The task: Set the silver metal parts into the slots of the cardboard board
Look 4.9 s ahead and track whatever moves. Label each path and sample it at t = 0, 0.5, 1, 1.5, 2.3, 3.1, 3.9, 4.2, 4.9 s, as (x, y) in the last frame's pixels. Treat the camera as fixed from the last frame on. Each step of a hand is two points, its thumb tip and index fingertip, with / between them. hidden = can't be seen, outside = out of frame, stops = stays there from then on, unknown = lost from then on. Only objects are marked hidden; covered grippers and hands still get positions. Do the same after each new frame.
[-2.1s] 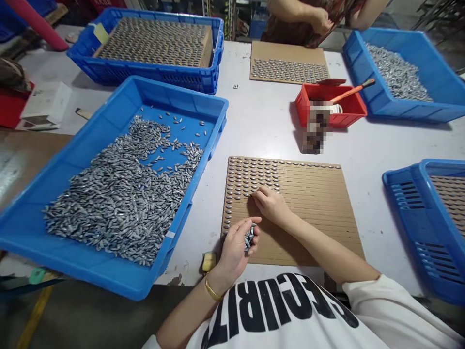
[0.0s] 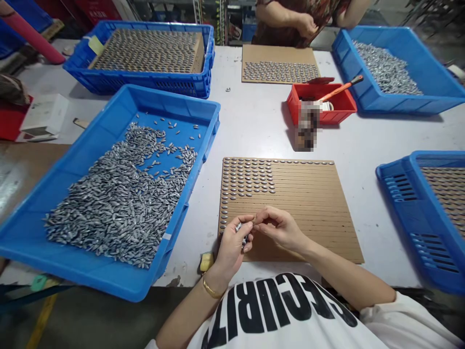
small silver metal part: (254, 225) (257, 224) (255, 193) (255, 193) (256, 194) (256, 194) (256, 194) (256, 194) hidden
small silver metal part: hidden hidden hidden hidden (254, 222) (266, 195) stops
right hand: (257, 226)/(259, 227) (263, 224)/(262, 226) (261, 198)/(255, 199) (261, 200)/(255, 200) (257, 224)/(256, 225) (272, 199)/(266, 200) (269, 200)/(266, 202) (265, 204)/(260, 201) (258, 224)/(253, 223)

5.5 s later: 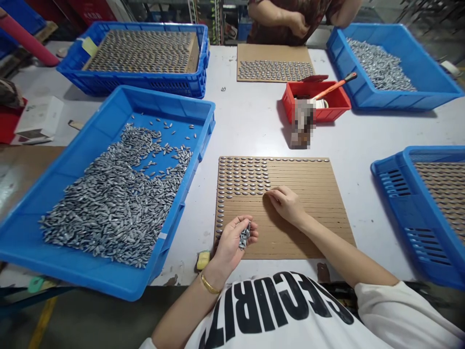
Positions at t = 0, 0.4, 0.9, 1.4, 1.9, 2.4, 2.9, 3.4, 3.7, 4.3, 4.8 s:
right hand: (272, 196)/(267, 196) (272, 194)/(270, 197) (273, 194)/(269, 197) (271, 194)/(268, 196) (263, 188)/(262, 190) (262, 188)/(263, 191) (272, 190)/(270, 192) (263, 184)/(262, 187) (263, 185)/(264, 189) (256, 222)/(252, 219) (253, 221)/(252, 222)

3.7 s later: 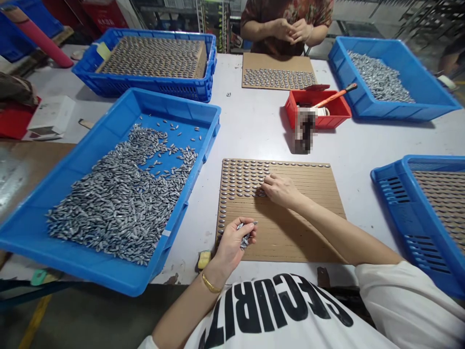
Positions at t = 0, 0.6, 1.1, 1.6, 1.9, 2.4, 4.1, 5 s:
handful of silver metal parts: (245, 238) (242, 237) (243, 236) (241, 236) (239, 235) (237, 236) (235, 235) (239, 234)
small silver metal part: hidden hidden (252, 220) (251, 211) (237, 201) (235, 199) hidden hidden
left hand: (255, 225)/(251, 223) (252, 223)/(249, 221) (253, 223)/(250, 223) (244, 219)/(249, 222) (241, 220)/(245, 223) (240, 221)/(244, 224) (237, 222)/(241, 224) (243, 223)/(244, 228)
right hand: (265, 187)/(266, 191) (258, 222)/(254, 220) (256, 221)/(254, 222) (256, 212)/(252, 213) (244, 206)/(239, 205) (243, 206)/(238, 205) (245, 207)/(234, 206) (247, 251)/(240, 247)

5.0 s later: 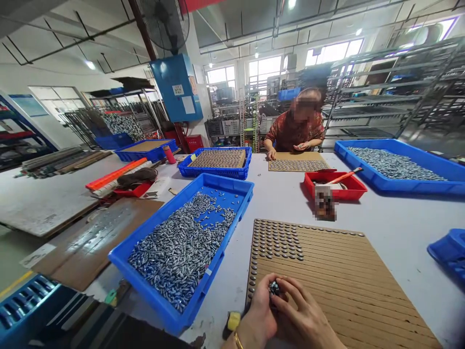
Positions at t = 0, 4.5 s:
handful of silver metal parts: (274, 289) outside
left hand: (278, 277)/(279, 284) (299, 341)/outside
right hand: (283, 309)/(275, 300) outside

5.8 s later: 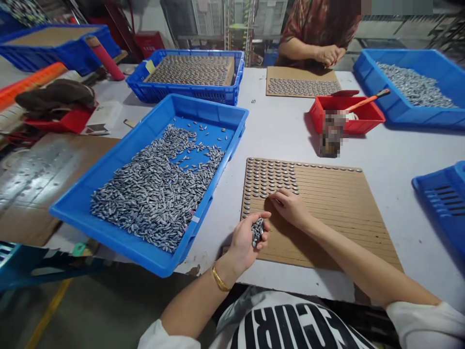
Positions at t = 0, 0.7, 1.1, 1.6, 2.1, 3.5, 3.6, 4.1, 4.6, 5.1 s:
handful of silver metal parts: (257, 231) (265, 234) (265, 233) (264, 233) (268, 236) (267, 232) (266, 231) (271, 237) (270, 237) (266, 236)
small silver metal part: hidden hidden hidden (276, 223) (282, 199) hidden hidden hidden hidden hidden
small silver metal part: hidden hidden hidden hidden hidden (281, 226) (281, 226) (291, 203) (284, 198) hidden
left hand: (261, 217)/(268, 216) (269, 218)/(273, 219) (270, 221)/(267, 219) (276, 224)/(272, 223) (273, 227)/(272, 221) (283, 229)/(276, 228) (284, 230)/(276, 229) (275, 225)/(278, 223) (272, 222)/(277, 221) (281, 223)/(273, 225)
right hand: (274, 199)/(270, 200) (276, 201)/(271, 202) (279, 202)/(273, 201) (281, 226)/(276, 224) (288, 200)/(282, 202) (288, 227)/(284, 228) (289, 229)/(284, 230) (296, 206)/(290, 208) (292, 203)/(285, 203) (282, 227)/(278, 228)

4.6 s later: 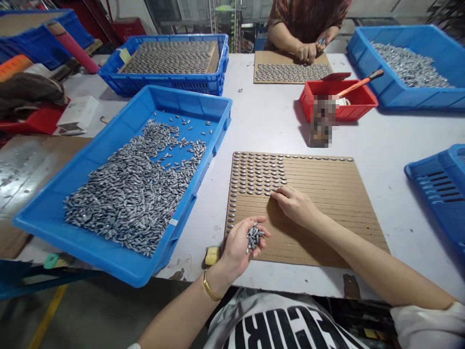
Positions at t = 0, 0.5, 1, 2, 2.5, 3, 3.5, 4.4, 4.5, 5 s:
handful of silver metal parts: (254, 238) (250, 238) (251, 238) (253, 240) (256, 241) (263, 230) (266, 234) (261, 233) stops
small silver metal part: hidden hidden hidden hidden (281, 217) (288, 194) (282, 194) (287, 196) stops
left hand: (256, 222)/(263, 220) (264, 224)/(259, 225) (266, 224)/(258, 229) (268, 229)/(261, 229) (264, 223)/(268, 226) (270, 218)/(273, 217) (275, 219)/(273, 224) (274, 222)/(270, 223) (275, 223)/(271, 223) (274, 222)/(270, 227)
right hand: (281, 199)/(274, 200) (266, 227)/(262, 229) (267, 228)/(266, 230) (270, 235)/(264, 229) (284, 221)/(278, 221) (292, 196)/(287, 198) (289, 197)/(281, 198) (278, 225)/(274, 226) (279, 229)/(274, 227) (282, 227)/(274, 228)

